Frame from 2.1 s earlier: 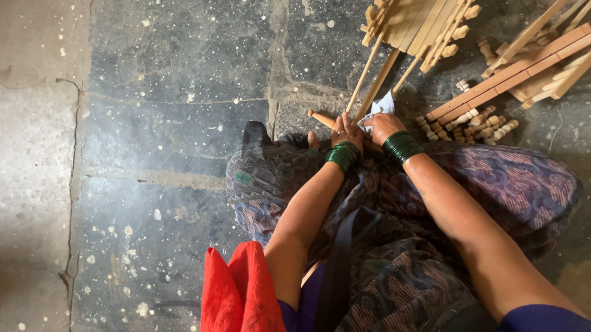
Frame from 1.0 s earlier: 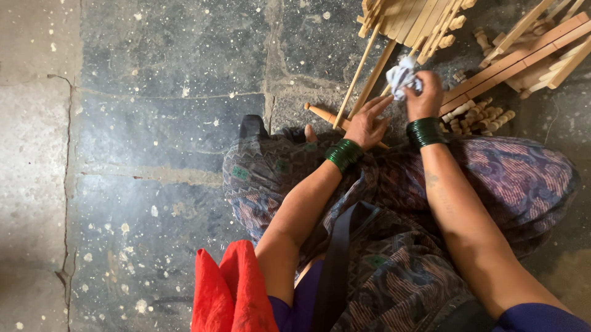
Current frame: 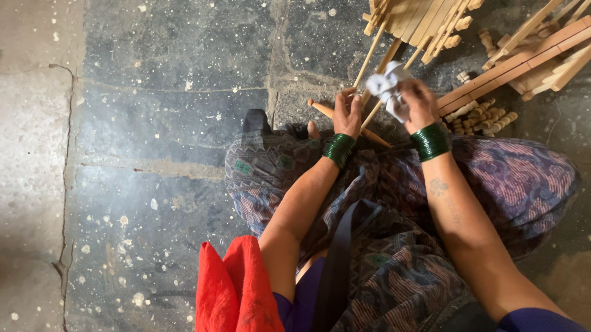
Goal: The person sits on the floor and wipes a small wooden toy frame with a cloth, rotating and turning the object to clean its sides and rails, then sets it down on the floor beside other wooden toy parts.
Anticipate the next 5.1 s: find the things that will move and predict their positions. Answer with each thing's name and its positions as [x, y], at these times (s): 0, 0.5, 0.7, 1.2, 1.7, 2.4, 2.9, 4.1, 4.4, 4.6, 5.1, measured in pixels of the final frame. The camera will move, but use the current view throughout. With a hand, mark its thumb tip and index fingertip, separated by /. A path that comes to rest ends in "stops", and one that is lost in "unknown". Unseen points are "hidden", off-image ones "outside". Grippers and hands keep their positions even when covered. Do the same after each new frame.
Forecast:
small white cloth: [389, 89] [383, 89] [388, 89] [403, 83] [378, 101] [376, 112] [394, 83] [344, 117] [366, 91] [388, 79] [356, 117]
left hand: [359, 93]/[358, 89] [387, 113]/[376, 92] [378, 111]/[382, 89] [380, 99]/[375, 87] [377, 97]/[374, 94] [366, 130]/[362, 109] [366, 137]/[359, 120] [372, 150]/[361, 132] stops
right hand: [402, 86]/[402, 87] [389, 90]/[390, 86] [391, 93]/[400, 72] [401, 87]/[408, 80] [380, 107]/[377, 95] [376, 112]/[376, 102] [397, 83]/[397, 72] [351, 117]/[341, 114] [368, 89]/[360, 85] [388, 81]/[386, 71] [355, 120]/[354, 114]

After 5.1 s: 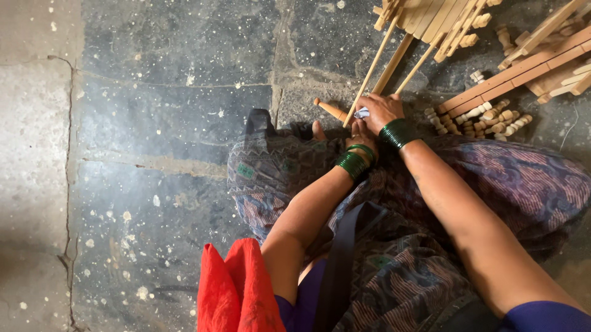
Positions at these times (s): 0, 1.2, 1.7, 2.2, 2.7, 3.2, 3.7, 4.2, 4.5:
wooden toy cart frame: [416, 29] [416, 30] [417, 24] [417, 25] [417, 24] [415, 24] [414, 23] [416, 23] [407, 19]
small white cloth: [362, 113] [381, 93] [337, 113] [398, 126] [382, 128] [358, 119] [405, 86] [434, 65] [413, 61]
left hand: [378, 144]/[370, 125] [374, 140]/[370, 120] [385, 155]/[380, 138] [383, 152]/[379, 135] [375, 140]/[368, 120] [379, 159]/[371, 152] [379, 164]/[376, 162] [381, 168]/[379, 167] [386, 173]/[384, 173]
right hand: [361, 116]/[360, 110] [383, 90]/[375, 89] [345, 112]/[331, 115] [394, 124]/[384, 117] [380, 137]/[385, 120] [353, 126]/[356, 117] [401, 72]/[408, 73] [428, 54]/[438, 39] [408, 48]/[417, 33]

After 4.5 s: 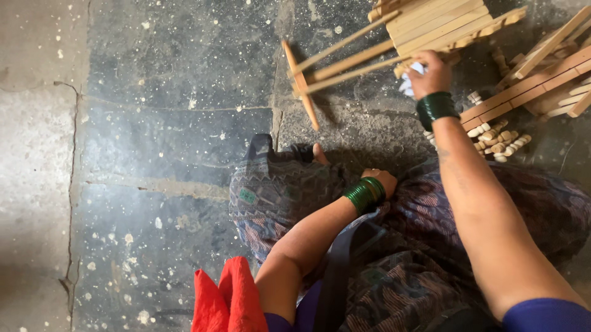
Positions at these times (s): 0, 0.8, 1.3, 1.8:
wooden toy cart frame: [403, 41] [395, 27] stops
small white cloth: [411, 79] [410, 98] [396, 119] [396, 123]
left hand: [388, 189]/[386, 188] [382, 185]/[379, 183] [382, 176]/[370, 170] [382, 177]/[377, 157]
right hand: [405, 67]/[413, 54] [403, 91]/[403, 77] [384, 118]/[386, 114] [381, 122]/[385, 114]

